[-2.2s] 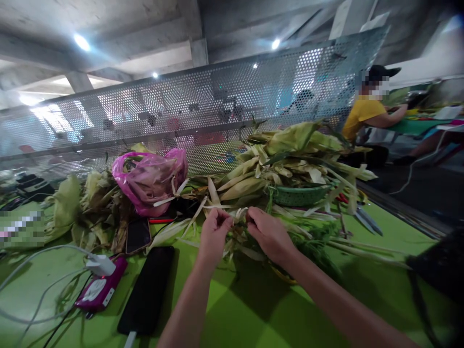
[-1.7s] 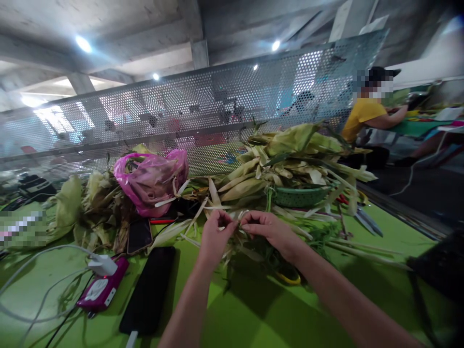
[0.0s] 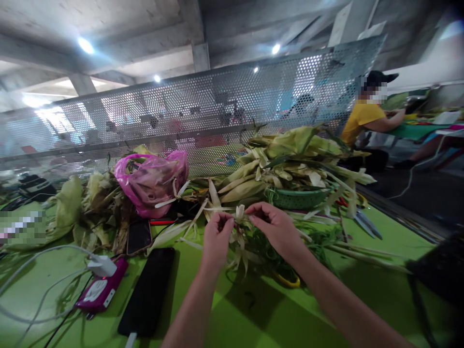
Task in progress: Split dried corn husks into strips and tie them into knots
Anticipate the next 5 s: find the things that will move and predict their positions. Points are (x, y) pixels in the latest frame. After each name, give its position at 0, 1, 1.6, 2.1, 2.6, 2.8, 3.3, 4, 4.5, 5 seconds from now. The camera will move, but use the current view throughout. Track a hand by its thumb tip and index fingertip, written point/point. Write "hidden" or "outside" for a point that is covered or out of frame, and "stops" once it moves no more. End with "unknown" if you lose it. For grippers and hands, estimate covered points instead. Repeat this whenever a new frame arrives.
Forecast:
left hand: (232, 218)/(233, 219) (238, 224)/(240, 224) (241, 225)/(241, 227) (237, 222)/(238, 221) (236, 221)/(238, 221) (237, 221)/(236, 221) (236, 228)/(239, 225) (236, 226)/(242, 224) (240, 227)/(240, 226) (238, 225)/(244, 221)
right hand: (250, 216)/(247, 214) (243, 221)/(243, 221) (242, 220)/(245, 222) (241, 224)/(236, 219) (242, 225)/(240, 225) (242, 224)/(241, 225) (244, 224)/(244, 226) (244, 223)/(244, 225) stops

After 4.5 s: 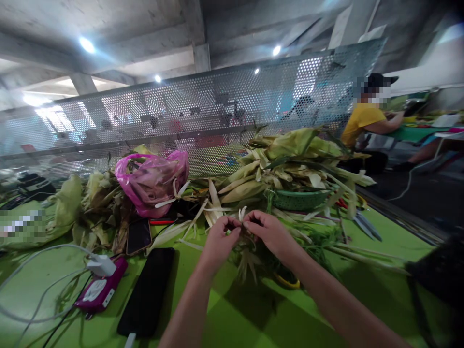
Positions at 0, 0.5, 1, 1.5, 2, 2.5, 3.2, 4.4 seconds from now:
knotted bunch of corn husk strips: (243, 234) (243, 234) (242, 234) (235, 231) (231, 227) (231, 228) (242, 227) (240, 226)
left hand: (240, 228)/(240, 227) (238, 226)/(245, 221) (238, 224)/(244, 223) (226, 216)/(226, 218) (224, 214)/(225, 215) (225, 214)/(226, 218) (241, 221)/(239, 225) (238, 222)/(238, 221)

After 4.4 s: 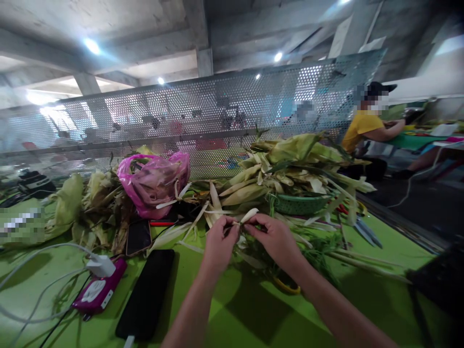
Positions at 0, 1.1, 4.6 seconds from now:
knotted bunch of corn husk strips: (241, 229) (233, 223) (235, 227)
scissors with red and yellow handles: (282, 280) (282, 280) (274, 258)
left hand: (239, 225)/(239, 224) (228, 223)/(227, 224) (234, 225)/(232, 224)
right hand: (245, 225)/(242, 226) (254, 219)/(251, 212) (260, 265)/(255, 248)

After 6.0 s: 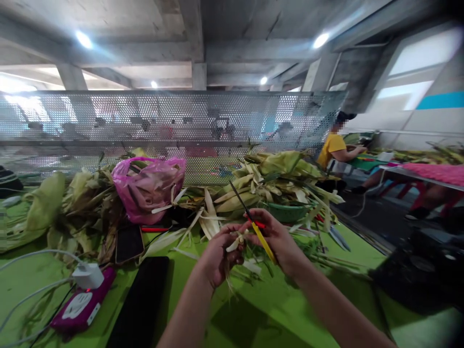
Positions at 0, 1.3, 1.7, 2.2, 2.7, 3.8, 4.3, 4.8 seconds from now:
scissors with red and yellow handles: (256, 228) (266, 227) (260, 231) (262, 228) (260, 229) (301, 269) stops
left hand: (240, 235)/(242, 227) (252, 245)/(248, 243) (249, 249)/(247, 244) (247, 249)/(246, 244) (247, 250)/(245, 246) (247, 246)/(243, 242) (251, 250)/(245, 246) (254, 247)/(244, 244)
right hand: (244, 235)/(249, 215) (256, 230)/(259, 217) (249, 240)/(253, 220) (252, 235)/(256, 218) (251, 234)/(256, 218) (299, 284)/(288, 258) (297, 283)/(286, 256) (292, 281)/(288, 258)

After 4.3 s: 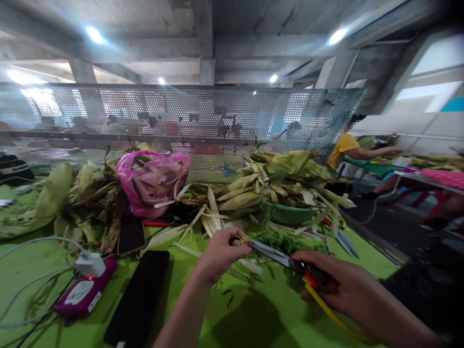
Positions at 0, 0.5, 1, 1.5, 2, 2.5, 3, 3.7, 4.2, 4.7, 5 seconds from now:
knotted bunch of corn husk strips: (242, 241) (243, 240) (252, 241) (253, 237) (253, 243) (254, 250) (254, 238) (253, 241) (233, 226) (242, 230) (245, 235)
scissors with red and yellow handles: (304, 273) (302, 272) (271, 230) (278, 223) (275, 231) (273, 235) (273, 234) (268, 237) (249, 255) (253, 263) (253, 263)
left hand: (253, 250)/(247, 246) (257, 247)/(247, 243) (254, 246)/(255, 244) (253, 236)/(248, 233) (256, 236)/(248, 236) (261, 246)/(253, 248) (251, 232)/(250, 236) (257, 243)/(252, 240) (232, 221)/(227, 221) (249, 231)/(239, 226) (248, 231)/(240, 232)
right hand: (300, 287)/(290, 259) (296, 285)/(292, 260) (260, 239)/(263, 222) (262, 232)/(269, 214) (260, 239)/(266, 220) (262, 240)/(265, 222) (260, 242)/(263, 225) (258, 244)/(259, 228) (261, 256)/(254, 249) (250, 242)/(249, 246) (249, 245)/(251, 252)

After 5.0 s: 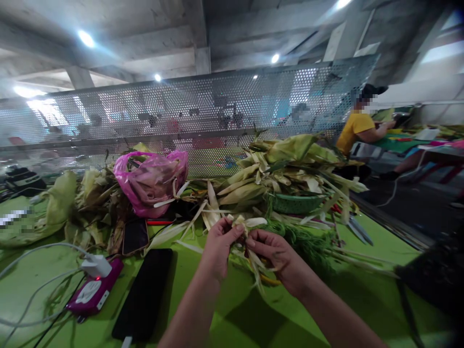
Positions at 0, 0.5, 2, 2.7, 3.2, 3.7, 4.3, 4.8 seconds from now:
knotted bunch of corn husk strips: (243, 229) (241, 230) (225, 219) (229, 222) (214, 213) (207, 212) (207, 210) (202, 209)
scissors with red and yellow handles: (251, 257) (251, 257) (264, 256) (263, 252) (270, 253) (253, 265) (243, 263) (251, 265)
left hand: (246, 225)/(238, 226) (240, 221)/(236, 226) (226, 221)/(221, 216) (230, 223)/(225, 218) (218, 212)/(210, 215) (213, 209)/(203, 214) (213, 209)/(204, 214) (207, 208)/(200, 210)
right hand: (246, 240)/(250, 246) (246, 239)/(244, 243) (260, 255)/(247, 248) (255, 255)/(254, 259) (265, 254)/(260, 245) (243, 278)/(244, 256) (232, 268)/(236, 259) (254, 277)/(248, 263)

